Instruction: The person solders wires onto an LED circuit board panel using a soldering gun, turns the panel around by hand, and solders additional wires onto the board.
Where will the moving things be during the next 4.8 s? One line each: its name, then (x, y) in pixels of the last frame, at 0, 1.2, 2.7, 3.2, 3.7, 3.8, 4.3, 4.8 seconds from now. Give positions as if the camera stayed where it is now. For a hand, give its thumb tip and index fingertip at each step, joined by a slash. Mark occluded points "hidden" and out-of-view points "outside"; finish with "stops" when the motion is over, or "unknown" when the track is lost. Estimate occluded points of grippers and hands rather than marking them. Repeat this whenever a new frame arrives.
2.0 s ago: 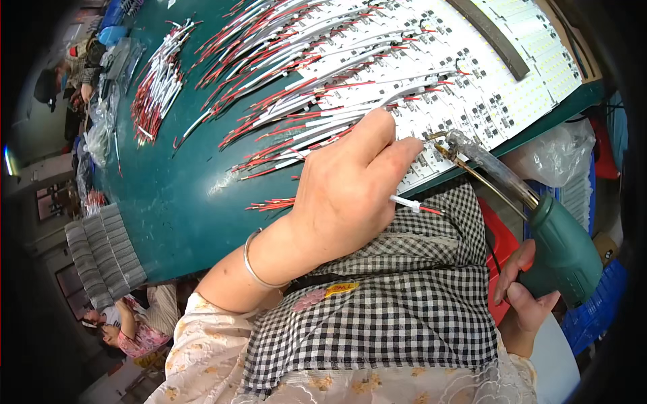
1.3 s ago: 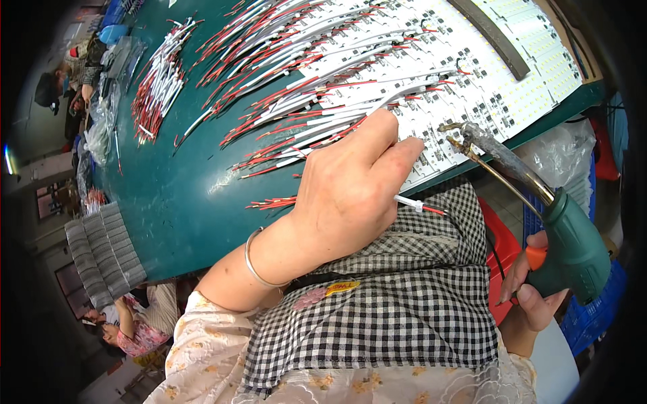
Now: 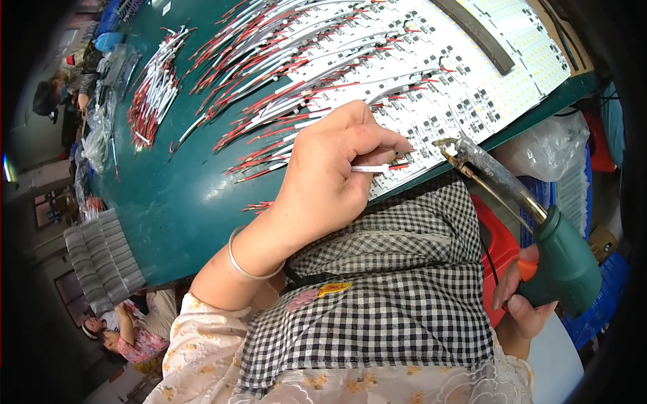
green soldering gun: (558, 240) (609, 251) (554, 215) (547, 216) (569, 216) (570, 226) (548, 237) (569, 232)
white-sleeved wire with red leads: (362, 169) (389, 205) hidden hidden hidden hidden hidden hidden
left hand: (356, 163)/(402, 146) (376, 177)/(400, 156) (376, 150)/(418, 132) (376, 151)/(421, 134) (373, 151)/(418, 135) (381, 153)/(422, 139) (375, 156)/(425, 144) (383, 160)/(425, 144)
right hand: (512, 297)/(524, 243) (552, 297)/(591, 233) (518, 268)/(532, 230) (508, 268)/(526, 235) (528, 277)/(537, 224) (527, 286)/(537, 233) (504, 290)/(520, 252) (521, 288)/(532, 235)

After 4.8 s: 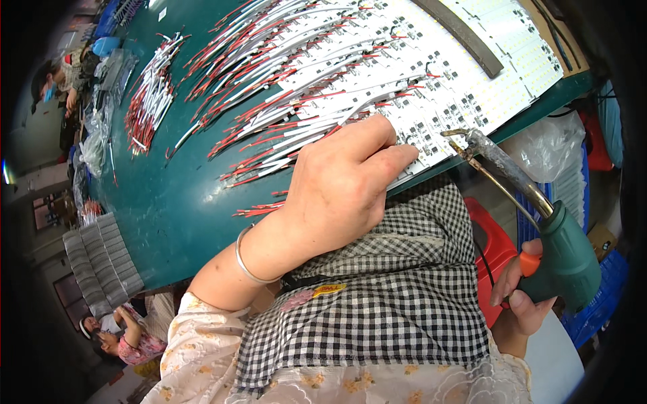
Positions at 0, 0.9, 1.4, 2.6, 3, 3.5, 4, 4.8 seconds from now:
green soldering gun: (563, 234) (561, 185) (560, 184) (564, 236) (564, 229) (556, 221) (573, 217) (553, 239)
handful of red and white wires: hidden (170, 104) (137, 121) (406, 187) (416, 184) (418, 186) (419, 188) (411, 190)
left hand: (371, 167)/(413, 151) (180, 105)/(167, 103) (144, 111)/(139, 102) (381, 169)/(427, 139) (392, 164)/(423, 138) (391, 168)/(425, 135) (399, 167)/(426, 137) (404, 170)/(433, 143)
right hand: (514, 291)/(525, 238) (524, 253)/(535, 189) (523, 255)/(533, 190) (524, 288)/(537, 233) (523, 282)/(530, 230) (517, 269)/(528, 246) (533, 280)/(542, 223) (515, 286)/(525, 254)

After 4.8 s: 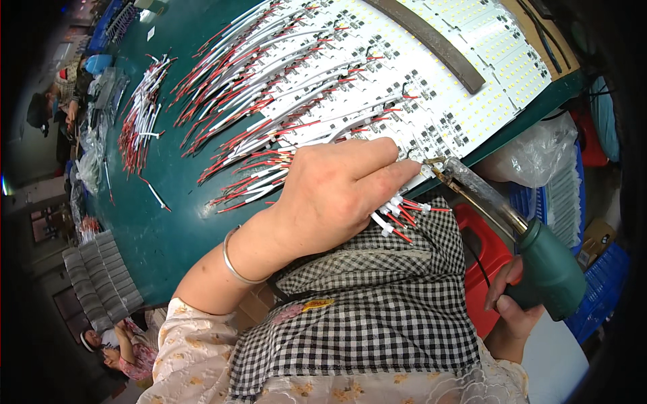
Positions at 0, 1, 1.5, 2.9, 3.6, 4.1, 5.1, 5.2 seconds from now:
green soldering gun: (542, 249) (572, 233) (569, 228) (556, 219) (544, 219) (556, 217) (567, 217) (565, 221)
handful of red and white wires: (391, 210) (392, 185) (383, 174) (399, 189) (392, 183) (390, 182) (394, 187) (396, 192)
left hand: (384, 191)/(412, 164) (368, 160)/(402, 134) (373, 157)/(416, 121) (386, 169)/(411, 147) (385, 171)/(412, 148) (379, 166)/(412, 149) (376, 168)/(412, 144) (382, 168)/(413, 145)
right hand: (502, 298)/(514, 265) (527, 296)/(536, 237) (527, 290)/(533, 235) (521, 282)/(528, 229) (510, 275)/(517, 247) (522, 278)/(526, 235) (527, 286)/(531, 231) (526, 289)/(530, 234)

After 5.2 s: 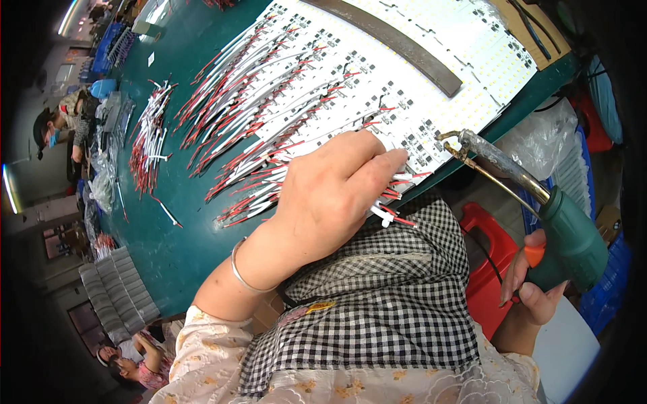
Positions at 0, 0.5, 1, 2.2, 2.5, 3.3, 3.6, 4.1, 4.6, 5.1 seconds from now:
green soldering gun: (563, 216) (545, 241) (551, 247) (570, 215) (566, 215) (559, 213) (555, 213) (547, 211) (567, 211) (559, 234)
handful of red and white wires: (384, 200) (386, 207) (393, 212) (391, 177) (397, 182) (402, 192) (400, 182) stops
left hand: (371, 179)/(397, 154) (384, 186)/(403, 164) (385, 191)/(403, 165) (366, 161)/(394, 142) (379, 161)/(410, 139) (379, 172)/(415, 143) (368, 171)/(414, 143) (369, 173)/(413, 142) (366, 171)/(414, 142) (381, 169)/(424, 148)
right hand: (524, 288)/(528, 232) (505, 294)/(514, 256) (492, 293)/(514, 258) (532, 279)/(541, 224) (530, 279)/(539, 225) (522, 278)/(531, 226) (519, 272)/(527, 232) (513, 269)/(526, 226) (526, 280)/(533, 224) (519, 288)/(528, 247)

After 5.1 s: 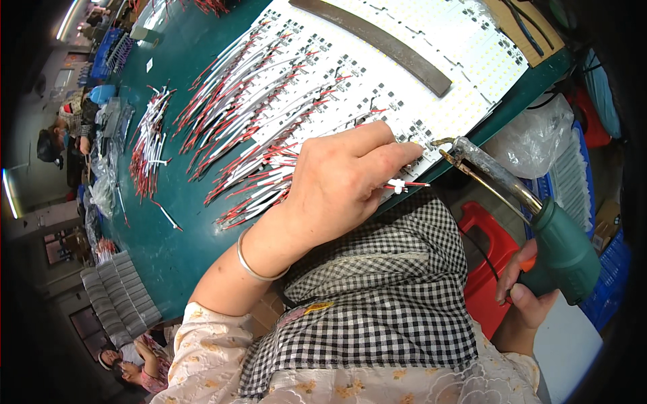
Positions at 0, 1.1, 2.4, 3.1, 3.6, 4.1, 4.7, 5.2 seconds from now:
green soldering gun: (555, 229) (587, 196) (535, 22) outside outside stops
white LED circuit board panels: (379, 76) (379, 76) (379, 76) (379, 76) (379, 76) (379, 76) (379, 76) (360, 74)
long dark flat bar: (380, 39) (380, 39) (380, 39) (380, 39) (350, 29) outside (503, 7) hidden
handful of red and white wires: (394, 185) (404, 200) (177, 212) (149, 159) hidden hidden hidden hidden
left hand: (375, 169)/(416, 148) (385, 181)/(416, 152) (180, 211)/(176, 205) (166, 159)/(145, 141) (335, 242)/(309, 173) (322, 235)/(283, 177) (364, 237)/(342, 160) (432, 194)/(419, 124)
right hand: (516, 285)/(524, 244) (566, 266)/(554, 195) (553, 12)/(532, 5) outside/(519, 11) (396, 54)/(425, 38) (516, 44)/(536, 52) (532, 52)/(541, 46) (278, 1)/outside

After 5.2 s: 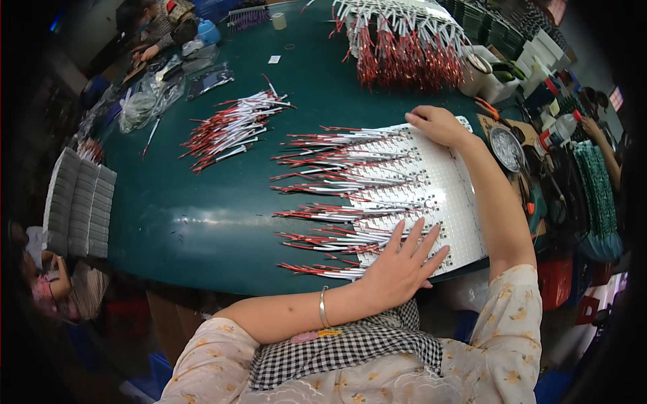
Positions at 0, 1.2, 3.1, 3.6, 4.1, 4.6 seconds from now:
white LED circuit board panels: (420, 197) (466, 185) (366, 229) (363, 236) (361, 227) (360, 229)
left hand: (429, 285)/(445, 245) (365, 293)/(369, 265) (279, 255)/(273, 245) (266, 246)/(266, 237) (269, 232)/(268, 224) (270, 231)/(268, 221)
right hand: (407, 116)/(415, 113) (470, 117)/(494, 104) (448, 272)/(454, 268) (454, 274)/(459, 266) (448, 254)/(452, 248) (448, 252)/(453, 245)

